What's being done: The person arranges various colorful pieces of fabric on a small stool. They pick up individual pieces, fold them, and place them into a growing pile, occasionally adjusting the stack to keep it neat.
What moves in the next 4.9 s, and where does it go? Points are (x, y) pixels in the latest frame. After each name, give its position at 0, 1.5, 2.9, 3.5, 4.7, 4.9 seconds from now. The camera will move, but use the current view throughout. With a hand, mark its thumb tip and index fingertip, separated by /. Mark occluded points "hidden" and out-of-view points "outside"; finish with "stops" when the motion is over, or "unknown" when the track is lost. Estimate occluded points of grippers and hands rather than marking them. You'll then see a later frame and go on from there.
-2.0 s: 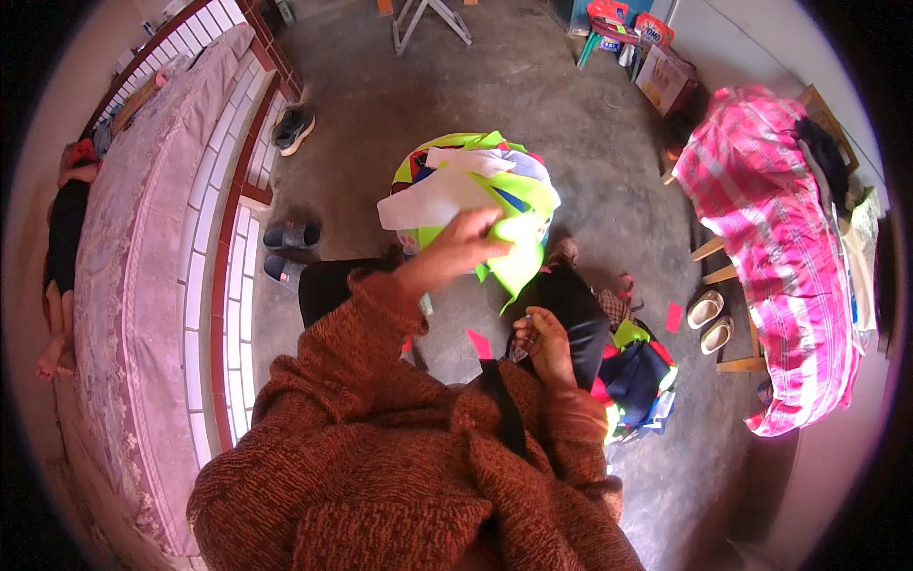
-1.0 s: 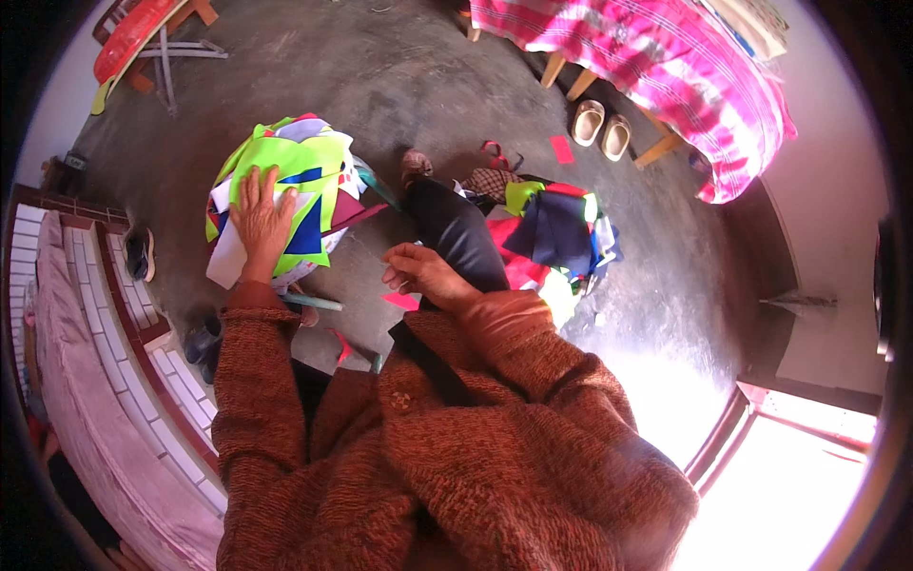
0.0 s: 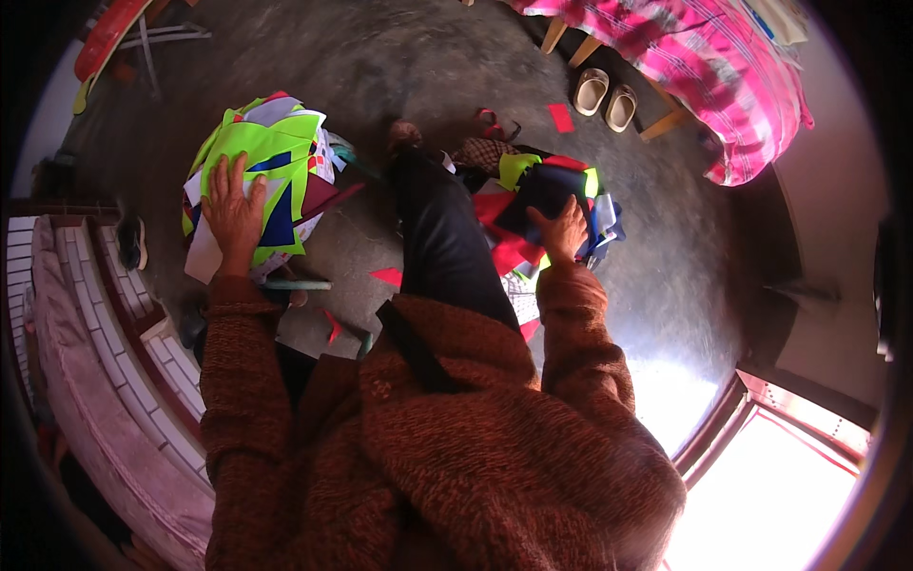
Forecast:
navy fabric stack with blue and red scraps: (549, 196) (546, 196) (400, 254) (420, 260) (235, 203) (237, 202)
left hand: (261, 179)/(241, 155) (260, 180)/(242, 156) (351, 212)/(405, 210) (397, 252)/(385, 203) (215, 219)/(188, 201) (213, 223)/(181, 204)
right hand: (532, 213)/(575, 196) (554, 200)/(560, 202) (442, 293)/(422, 278) (456, 282)/(454, 284) (479, 251)/(481, 245) (478, 252)/(480, 246)

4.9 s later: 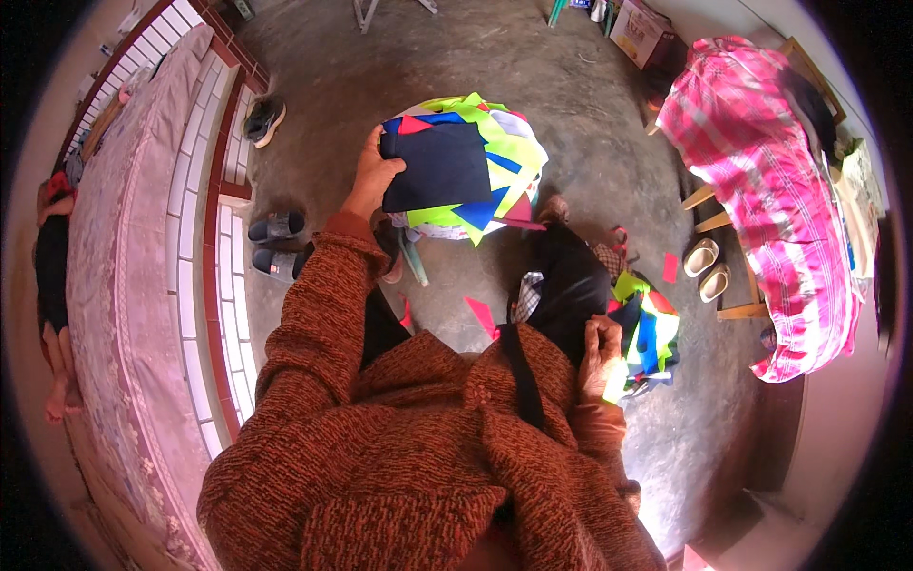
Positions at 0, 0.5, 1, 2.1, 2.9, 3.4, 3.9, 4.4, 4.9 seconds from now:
navy fabric stack with blue and red scraps: (437, 164) (439, 165) (418, 165) stops
royal blue and neon green fabric bunch: (648, 335) (648, 335) (648, 335) (652, 332) (637, 326) (633, 327) (636, 326) (649, 327) (675, 193)
left hand: (403, 162)/(382, 126) (397, 133)/(392, 104) (462, 167)/(457, 135) unknown
right hand: (594, 328)/(596, 324) (593, 328)/(596, 325) (592, 329)/(595, 327) (660, 346)/(665, 351) (622, 345)/(642, 336) (641, 345)/(642, 340) (643, 342)/(645, 340) (677, 333)/(675, 323) (688, 201)/(688, 186)

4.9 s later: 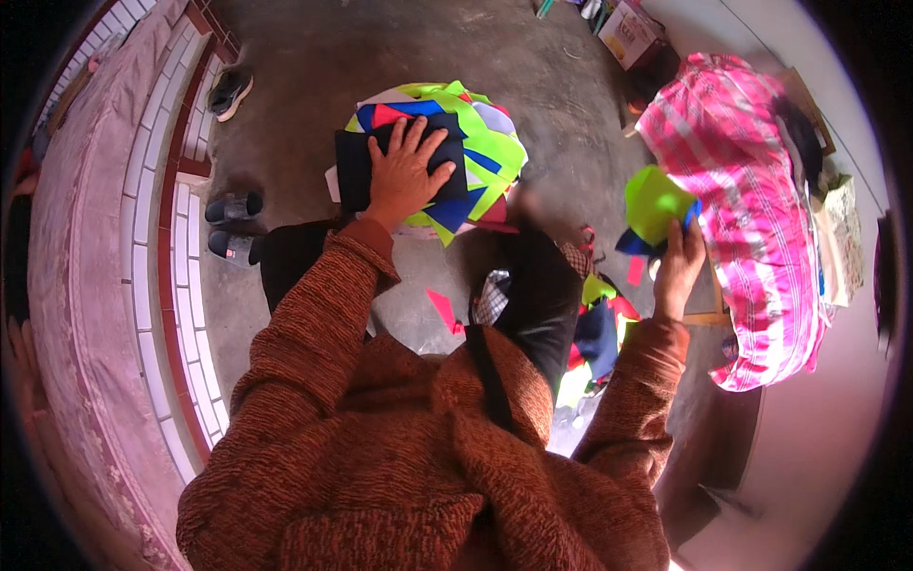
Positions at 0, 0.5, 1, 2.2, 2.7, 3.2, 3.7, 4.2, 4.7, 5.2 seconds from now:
royal blue and neon green fabric bunch: (658, 208) (486, 148) (496, 156) stops
dark navy and red fabric bunch: (596, 340) (596, 340) hidden (586, 332) (593, 334) (670, 336) (612, 333) (621, 326) (632, 305) (642, 126)
right hand: (671, 219)/(672, 204) (446, 164)/(460, 133) (557, 174)/(544, 154) (595, 357)/(605, 366) (607, 356)/(607, 357) (680, 340)/(685, 335) (596, 352)/(612, 342) (616, 351)/(622, 341) (629, 327)/(636, 326) (633, 146)/(646, 125)

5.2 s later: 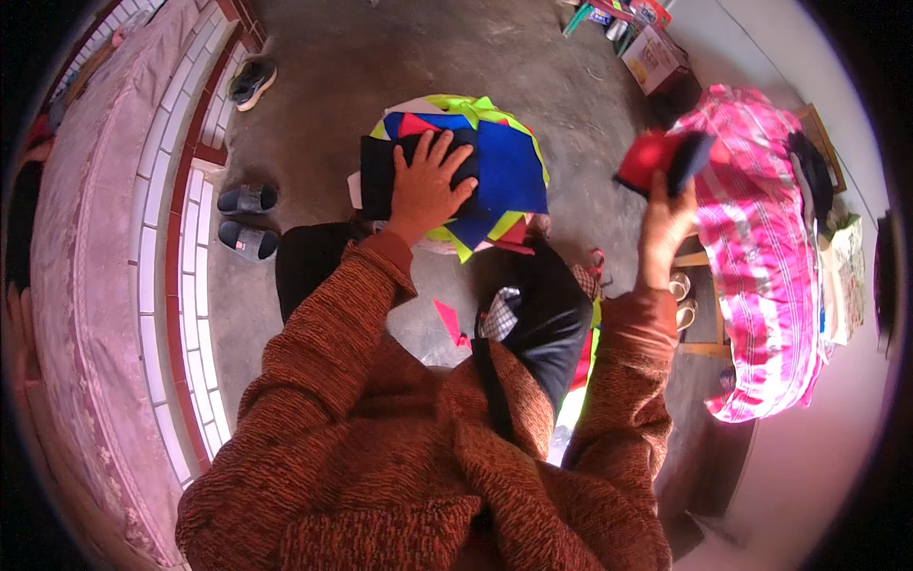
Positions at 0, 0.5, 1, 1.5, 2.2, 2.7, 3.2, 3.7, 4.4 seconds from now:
dark navy and red fabric bunch: (663, 160) (440, 133) (452, 125) (445, 127) (446, 128) (457, 136) stops
left hand: (472, 182)/(467, 148) (460, 187)/(454, 150) (462, 186)/(449, 138) (460, 179)/(451, 172) (455, 181)/(457, 152) (450, 178)/(461, 153) (438, 172)/(450, 149) (442, 167)/(448, 144) (441, 165)/(451, 142)
right hand: (652, 178)/(666, 158) (471, 179)/(466, 143) (477, 176)/(469, 146) (476, 175)/(471, 146) (481, 182)/(475, 152) (538, 257)/(539, 227) (599, 359)/(597, 352) (540, 320)/(582, 298) (576, 367)/(613, 361)

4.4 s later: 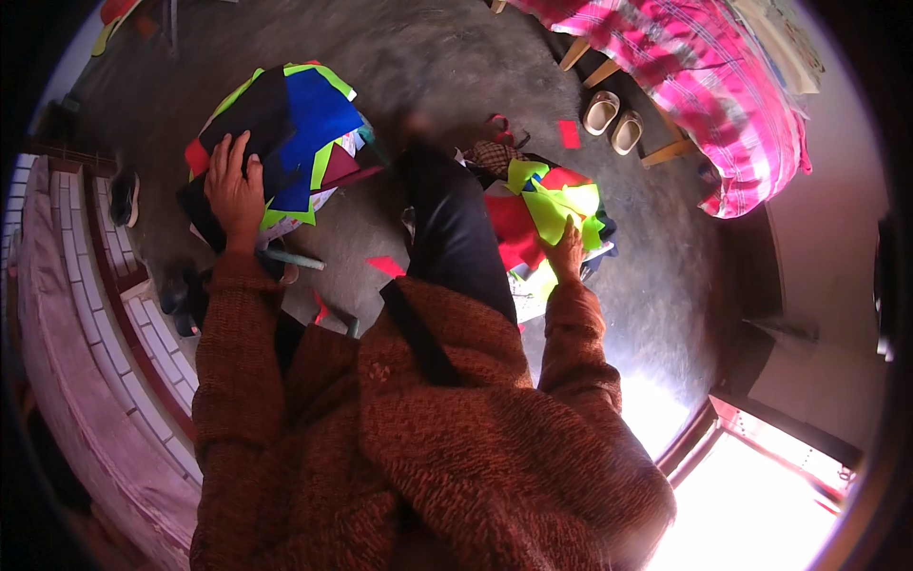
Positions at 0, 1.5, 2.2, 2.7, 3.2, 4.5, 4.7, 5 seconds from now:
red and neon green fabric bunch: (542, 218) (552, 204) (531, 220) (531, 219) (530, 219) (562, 200) (559, 115) outside
right hand: (535, 240)/(571, 213) (579, 218)/(581, 208) (544, 262)/(549, 223) (546, 250)/(553, 220) (538, 258)/(540, 217) (582, 200)/(576, 188) (565, 130)/(576, 109) (340, 59)/(339, 27)

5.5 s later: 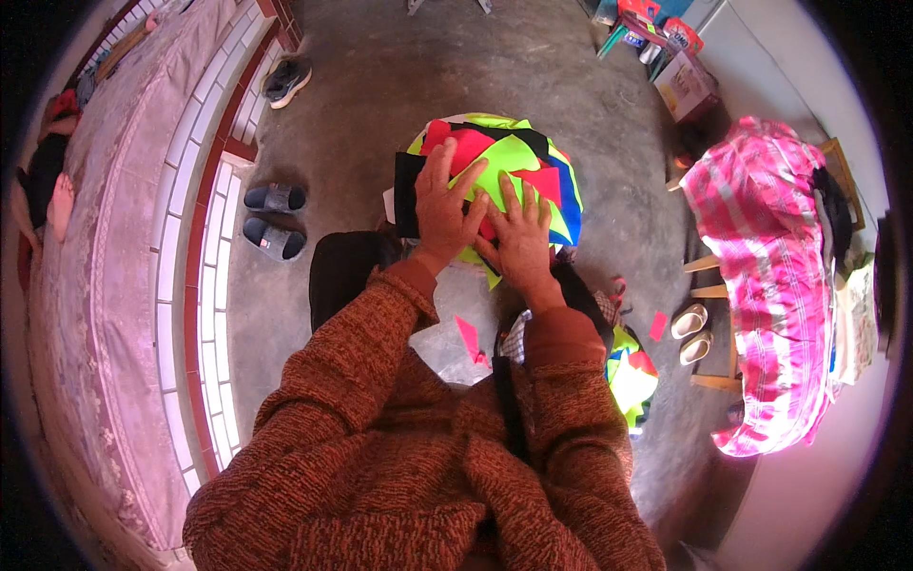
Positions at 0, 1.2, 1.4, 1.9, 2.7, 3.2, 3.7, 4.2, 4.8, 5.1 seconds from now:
red and neon green fabric bunch: (496, 171) (530, 187) stops
neon green fabric pieces: (631, 377) (627, 389) (631, 388) (633, 384) (643, 401) (742, 215) (486, 164) (492, 168) (498, 179) (498, 179)
left hand: (480, 192)/(477, 164) (461, 175)/(463, 147) (460, 175)/(463, 148) (459, 176)/(463, 149) (461, 178)/(464, 149) (473, 188)/(468, 155) (455, 190)/(437, 150) (460, 199)/(466, 186) (458, 186)/(459, 183) (469, 184)/(456, 171)
right hand: (471, 238)/(481, 193) (594, 408)/(610, 406) (598, 384)/(626, 384) (618, 393)/(617, 394) (656, 411)/(653, 396) (741, 227)/(743, 209) (474, 206)/(478, 169) (482, 214)/(492, 188) (529, 274)/(533, 250) (636, 357)/(640, 348)

